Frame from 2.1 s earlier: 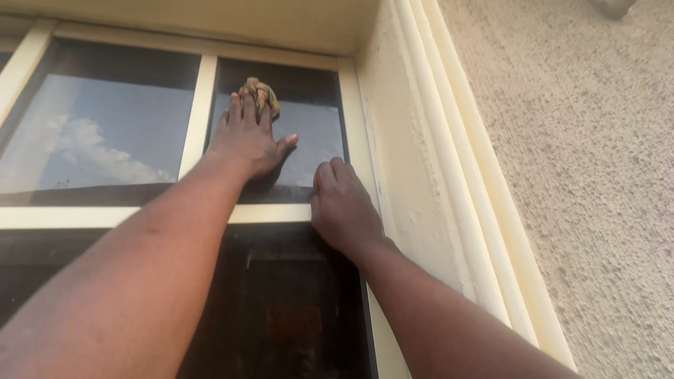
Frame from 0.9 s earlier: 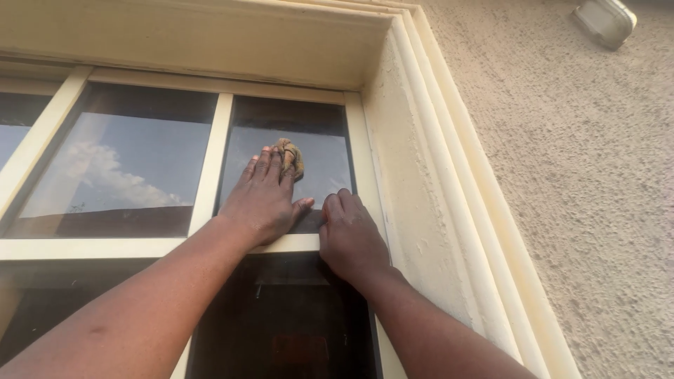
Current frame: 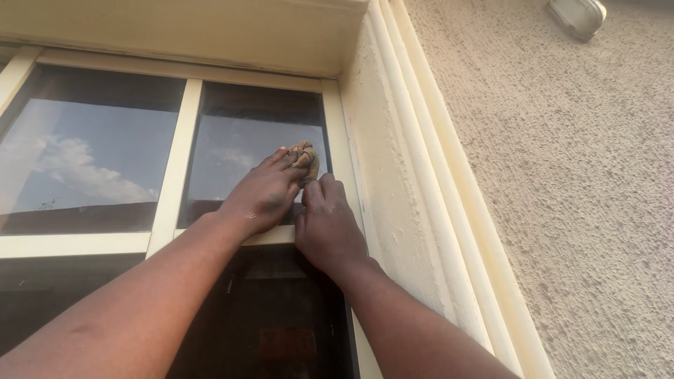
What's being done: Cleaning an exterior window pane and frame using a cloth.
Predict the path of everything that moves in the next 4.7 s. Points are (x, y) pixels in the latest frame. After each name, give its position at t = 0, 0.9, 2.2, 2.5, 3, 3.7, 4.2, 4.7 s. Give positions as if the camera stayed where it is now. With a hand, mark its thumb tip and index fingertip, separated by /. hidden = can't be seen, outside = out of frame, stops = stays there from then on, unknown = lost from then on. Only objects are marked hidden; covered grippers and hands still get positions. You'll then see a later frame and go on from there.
tan and orange cleaning cloth: (302, 161) (299, 188) (284, 165) (279, 186) (219, 155) (221, 157) (217, 176) (241, 137)
left hand: (293, 181)/(304, 175) (304, 232)/(311, 218) (282, 174)/(282, 143) (270, 194)/(275, 186) (215, 148)/(219, 135) (226, 159)/(219, 134) (246, 183)/(217, 151) (267, 130)/(236, 103)
right hand: (308, 215)/(308, 206) (325, 202)/(317, 207) (322, 202)/(320, 180) (325, 199)/(324, 178) (327, 204)/(327, 193) (318, 196)/(324, 193) (320, 201)/(328, 196) (335, 172)/(343, 172)

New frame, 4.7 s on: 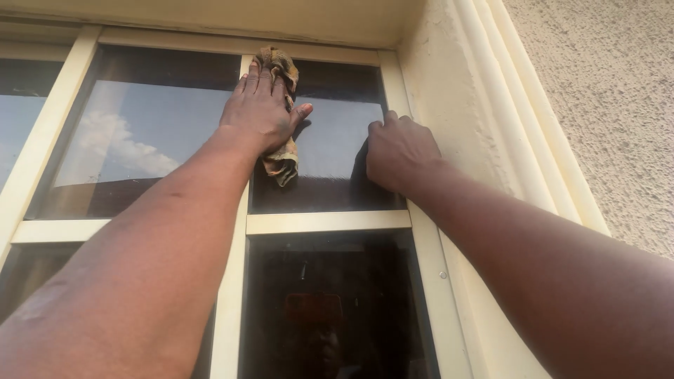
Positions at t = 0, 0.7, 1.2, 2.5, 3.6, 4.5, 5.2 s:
tan and orange cleaning cloth: (282, 111) (271, 134) (272, 146) (296, 136) (335, 146) (345, 143) (343, 146)
left hand: (308, 102)/(275, 77) (295, 126)/(269, 99) (293, 141)/(270, 116) (329, 123)/(292, 103) (350, 136)/(331, 112) (353, 128)/(340, 107) (346, 143)/(339, 111)
right hand: (380, 141)/(387, 141) (376, 160)/(377, 158) (366, 159)/(372, 153) (372, 170)/(377, 157) (362, 151)/(365, 142) (361, 147)/(365, 143) (355, 146)/(354, 128)

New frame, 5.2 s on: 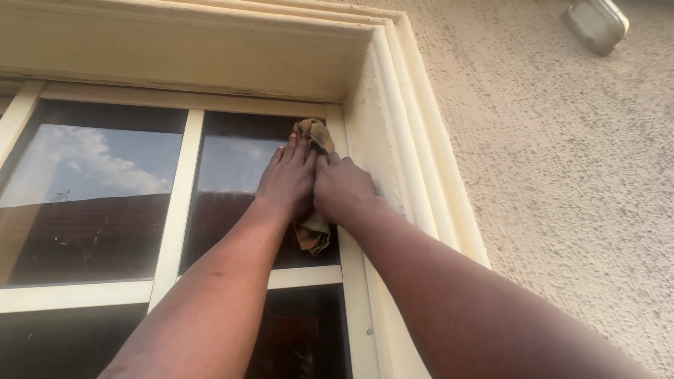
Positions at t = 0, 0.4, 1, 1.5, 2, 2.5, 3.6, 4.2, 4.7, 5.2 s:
tan and orange cleaning cloth: (313, 184) (272, 179) (302, 180) (289, 213) (313, 202) (286, 230) (276, 241) (295, 213) (296, 216) (267, 208)
left hand: (316, 182)/(310, 152) (273, 164)/(258, 146) (311, 164)/(302, 154) (306, 184)/(310, 171) (272, 188)/(260, 166) (255, 174)/(259, 162) (268, 168)/(248, 160) (271, 174)/(249, 160) (272, 174)/(246, 157) (272, 170)/(249, 150)
right hand: (323, 186)/(324, 168) (318, 193)/(316, 171) (313, 198)/(322, 164) (301, 204)/(311, 174) (307, 167)/(317, 167) (290, 178)/(284, 173) (255, 200)/(256, 163) (283, 171)/(297, 146) (309, 166)/(328, 146) (252, 174)/(252, 142)

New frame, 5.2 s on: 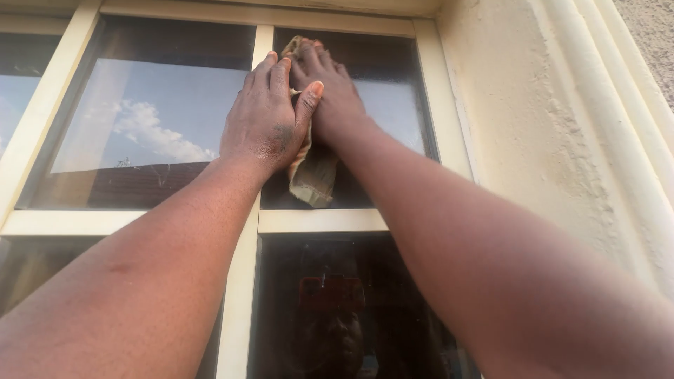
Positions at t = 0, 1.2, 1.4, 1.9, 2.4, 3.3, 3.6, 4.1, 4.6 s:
tan and orange cleaning cloth: (309, 137) (294, 176) (301, 199) (315, 225) (304, 279) (329, 298) (352, 288) (342, 302) (408, 279)
left hand: (315, 83)/(283, 60) (295, 116)/(283, 104) (305, 141)/(284, 127) (307, 203)/(284, 167) (278, 194)/(270, 163) (310, 233)/(291, 197) (326, 245)/(298, 205) (319, 258)/(303, 213) (317, 251)/(301, 211)
right hand: (288, 95)/(284, 52) (277, 147)/(271, 103) (282, 182)/(284, 148) (300, 262)/(291, 214) (274, 271)/(283, 222) (314, 297)/(313, 241) (357, 281)/(359, 229) (336, 307)/(333, 247) (398, 266)/(409, 227)

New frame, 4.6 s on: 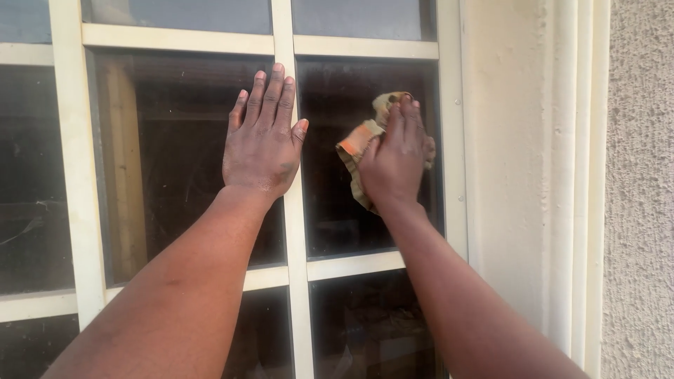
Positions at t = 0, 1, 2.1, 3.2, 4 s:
tan and orange cleaning cloth: (379, 147) (326, 151) (371, 162) (384, 153) (323, 173)
right hand: (372, 136)/(388, 101) (314, 155)/(314, 101) (381, 157)/(385, 113) (371, 151)/(390, 103) (313, 162)/(314, 113)

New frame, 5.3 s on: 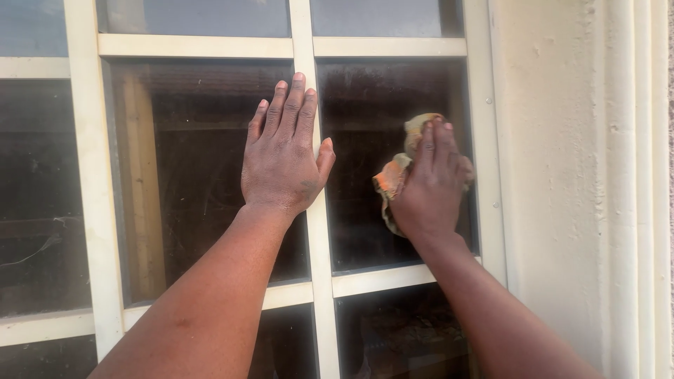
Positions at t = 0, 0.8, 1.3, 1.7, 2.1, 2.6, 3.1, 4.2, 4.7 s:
tan and orange cleaning cloth: (414, 174) (422, 187) (383, 207) (415, 197) (403, 193) (417, 117) (412, 194) (416, 151) (343, 177)
left hand: (326, 140)/(311, 93) (317, 141)/(304, 92) (317, 144)/(304, 94) (319, 142)/(306, 95) (319, 143)/(305, 95) (320, 142)/(306, 94) (326, 138)/(311, 86) (316, 139)/(301, 90) (312, 142)/(302, 99)
right hand: (401, 173)/(417, 124) (427, 187)/(431, 143) (390, 205)/(391, 157) (414, 196)/(418, 154) (417, 189)/(418, 144) (418, 115)/(435, 67) (416, 174)/(425, 124) (416, 146)/(434, 97) (347, 190)/(342, 133)

